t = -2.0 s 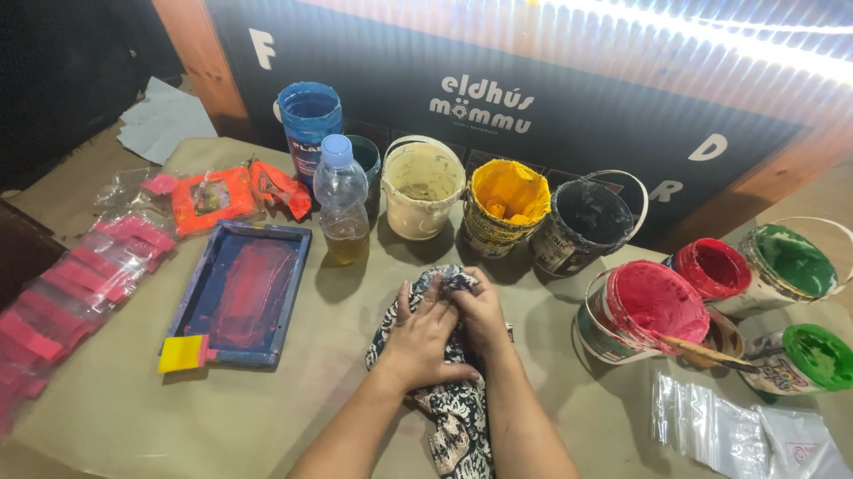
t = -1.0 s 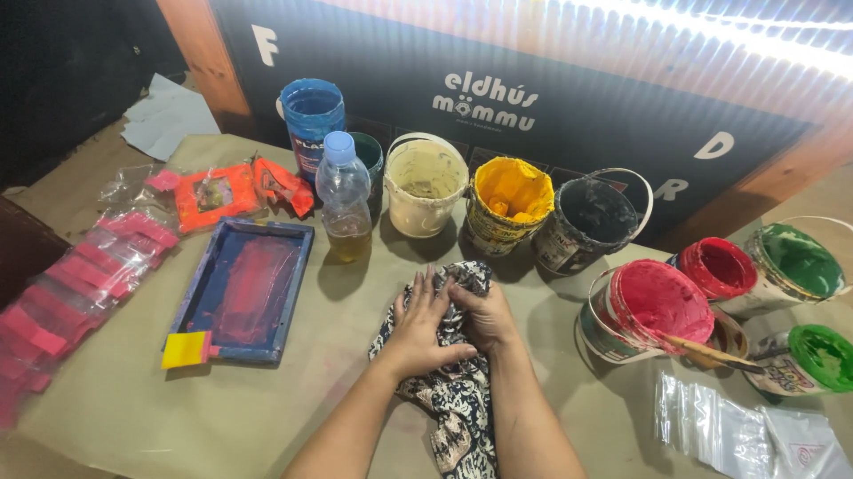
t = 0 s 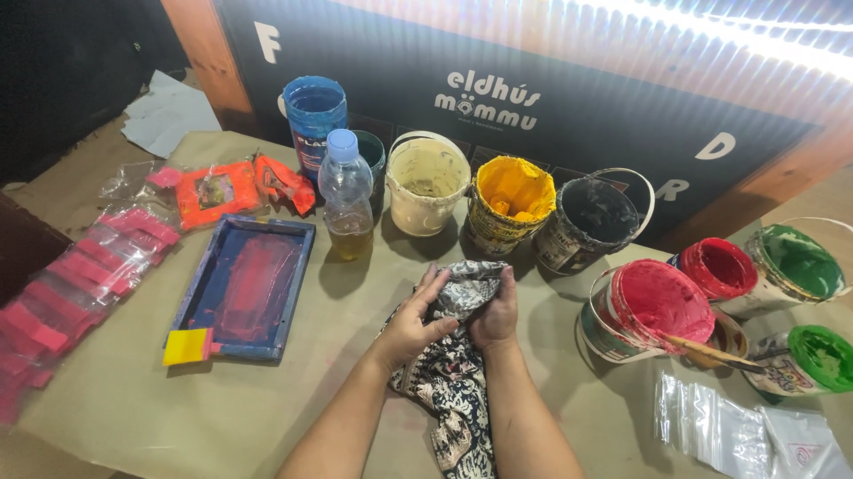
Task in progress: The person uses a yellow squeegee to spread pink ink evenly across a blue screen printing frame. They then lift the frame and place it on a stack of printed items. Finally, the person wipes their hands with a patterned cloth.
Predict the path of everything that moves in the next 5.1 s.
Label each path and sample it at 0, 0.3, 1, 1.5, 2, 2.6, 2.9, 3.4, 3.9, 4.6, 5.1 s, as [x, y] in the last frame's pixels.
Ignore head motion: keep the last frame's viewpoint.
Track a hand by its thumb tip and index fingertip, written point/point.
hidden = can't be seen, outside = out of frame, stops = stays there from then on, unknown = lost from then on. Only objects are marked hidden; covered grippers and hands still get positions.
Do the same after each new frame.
left hand: [460, 327]/[449, 271] [444, 293]/[438, 276] [440, 288]/[443, 282] [408, 281]/[418, 284] [438, 291]/[428, 288] [435, 286]/[428, 285] [415, 275]/[418, 276] [421, 281]/[420, 286] [403, 270]/[413, 287] [417, 275]/[417, 281] [432, 295]/[421, 294]
right hand: [507, 267]/[479, 251] [443, 304]/[433, 302] [435, 300]/[435, 296] [435, 303]/[434, 269] [448, 286]/[437, 279] [436, 292]/[433, 291] [452, 278]/[443, 275] [438, 287]/[426, 285] [433, 286]/[428, 285] [437, 286]/[432, 290] [433, 300]/[427, 296]

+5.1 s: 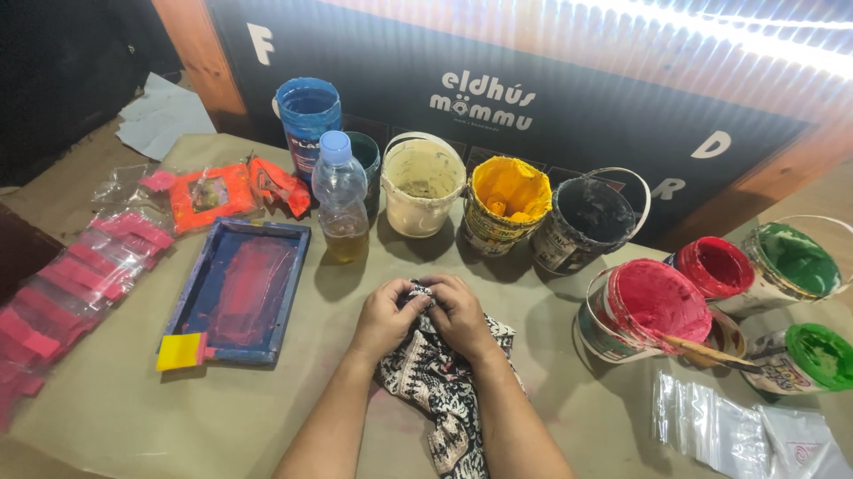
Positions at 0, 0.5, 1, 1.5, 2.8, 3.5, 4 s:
left hand: [428, 296]/[417, 295] [427, 297]/[422, 299] [426, 293]/[424, 300] [410, 286]/[424, 289] [430, 298]/[434, 305] [425, 285]/[432, 296] [410, 276]/[416, 277]
right hand: [429, 302]/[423, 298] [425, 304]/[423, 301] [427, 303]/[424, 299] [429, 298]/[434, 291] [438, 295]/[440, 296] [430, 287]/[436, 277] [438, 287]/[444, 271]

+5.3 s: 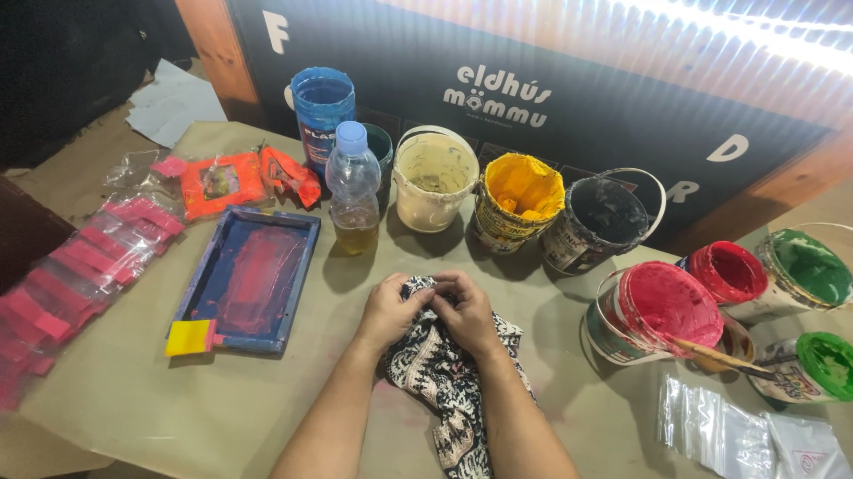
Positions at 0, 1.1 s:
left hand: [435, 288]/[420, 295] [426, 283]/[437, 291]
right hand: [428, 300]/[431, 278] [429, 297]/[452, 293]

